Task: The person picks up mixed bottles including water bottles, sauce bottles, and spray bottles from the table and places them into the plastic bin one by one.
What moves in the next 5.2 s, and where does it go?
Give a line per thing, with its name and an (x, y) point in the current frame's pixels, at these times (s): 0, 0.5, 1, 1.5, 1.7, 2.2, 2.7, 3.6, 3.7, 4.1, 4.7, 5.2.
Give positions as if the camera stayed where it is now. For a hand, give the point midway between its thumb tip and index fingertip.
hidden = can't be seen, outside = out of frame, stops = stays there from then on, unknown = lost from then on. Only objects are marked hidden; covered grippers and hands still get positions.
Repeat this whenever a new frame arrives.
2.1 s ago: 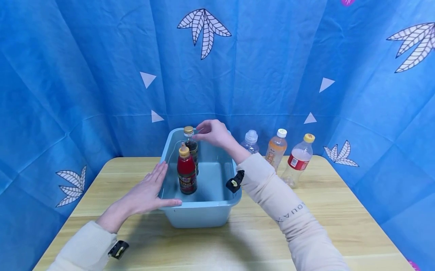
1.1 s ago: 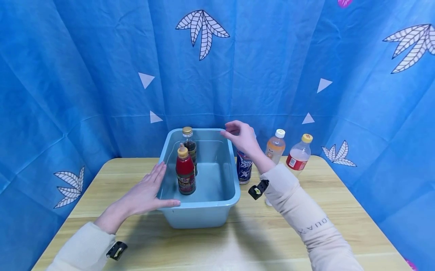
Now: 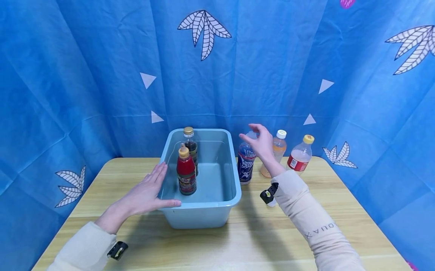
blue-label sports drink bottle: (247, 159) (247, 159) (247, 159) (246, 158) (247, 157) (246, 158) (247, 156) (249, 152) (250, 151) (251, 149) (261, 152) (264, 150)
right hand: (242, 130) (245, 131) (246, 132) (246, 135) (247, 137) (248, 137) (249, 135) (254, 128) (255, 128) (257, 124) (262, 122) (267, 117)

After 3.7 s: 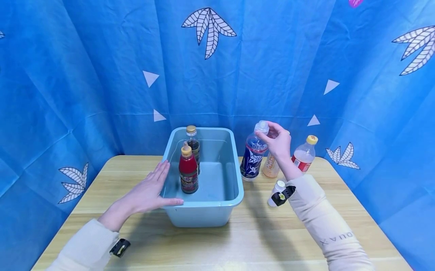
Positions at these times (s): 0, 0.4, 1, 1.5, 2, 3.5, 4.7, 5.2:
blue-label sports drink bottle: (255, 151) (257, 150) (262, 151) (266, 149) (267, 147) (241, 146) (220, 170) (214, 178)
right hand: (258, 127) (261, 124) (266, 121) (272, 117) (273, 111) (244, 109) (219, 139) (211, 150)

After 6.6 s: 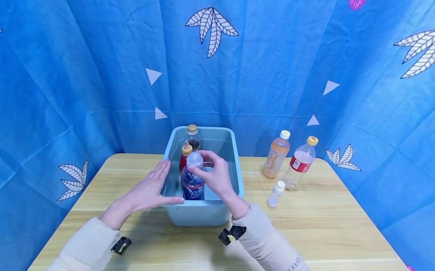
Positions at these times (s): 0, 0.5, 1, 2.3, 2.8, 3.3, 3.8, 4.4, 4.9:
blue-label sports drink bottle: (193, 181) (188, 181) stops
right hand: (190, 160) (184, 160) (179, 162) (178, 163) (178, 162) (179, 162) (183, 162) (197, 165) (210, 167)

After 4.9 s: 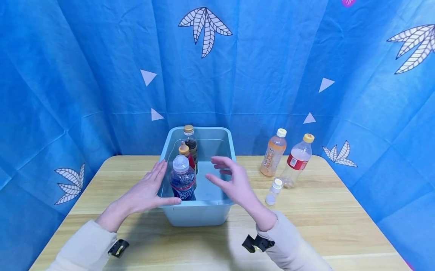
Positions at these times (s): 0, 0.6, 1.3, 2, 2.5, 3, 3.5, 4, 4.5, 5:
right hand: (206, 167) (231, 169) (250, 175) (267, 178) (274, 178) (276, 179) (275, 181) (275, 182) (276, 182) (274, 177)

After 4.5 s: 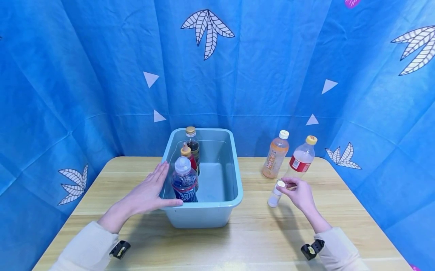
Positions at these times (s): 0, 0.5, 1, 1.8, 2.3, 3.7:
small clear bottle with white cap: (276, 194) (274, 189) (270, 182) (261, 168) (257, 159) (236, 140)
right hand: (278, 184) (276, 179) (272, 171) (262, 156) (258, 146) (235, 125)

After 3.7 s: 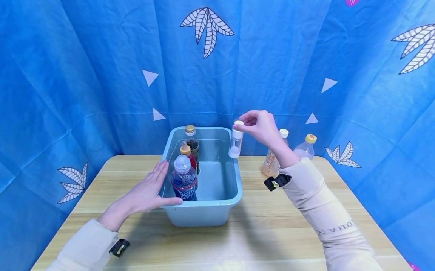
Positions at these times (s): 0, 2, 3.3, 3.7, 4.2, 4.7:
small clear bottle with white cap: (236, 140) (214, 140) (211, 150) (209, 154) (209, 157) (210, 159)
right hand: (234, 124) (210, 126) (207, 139) (205, 141) (204, 145) (205, 148)

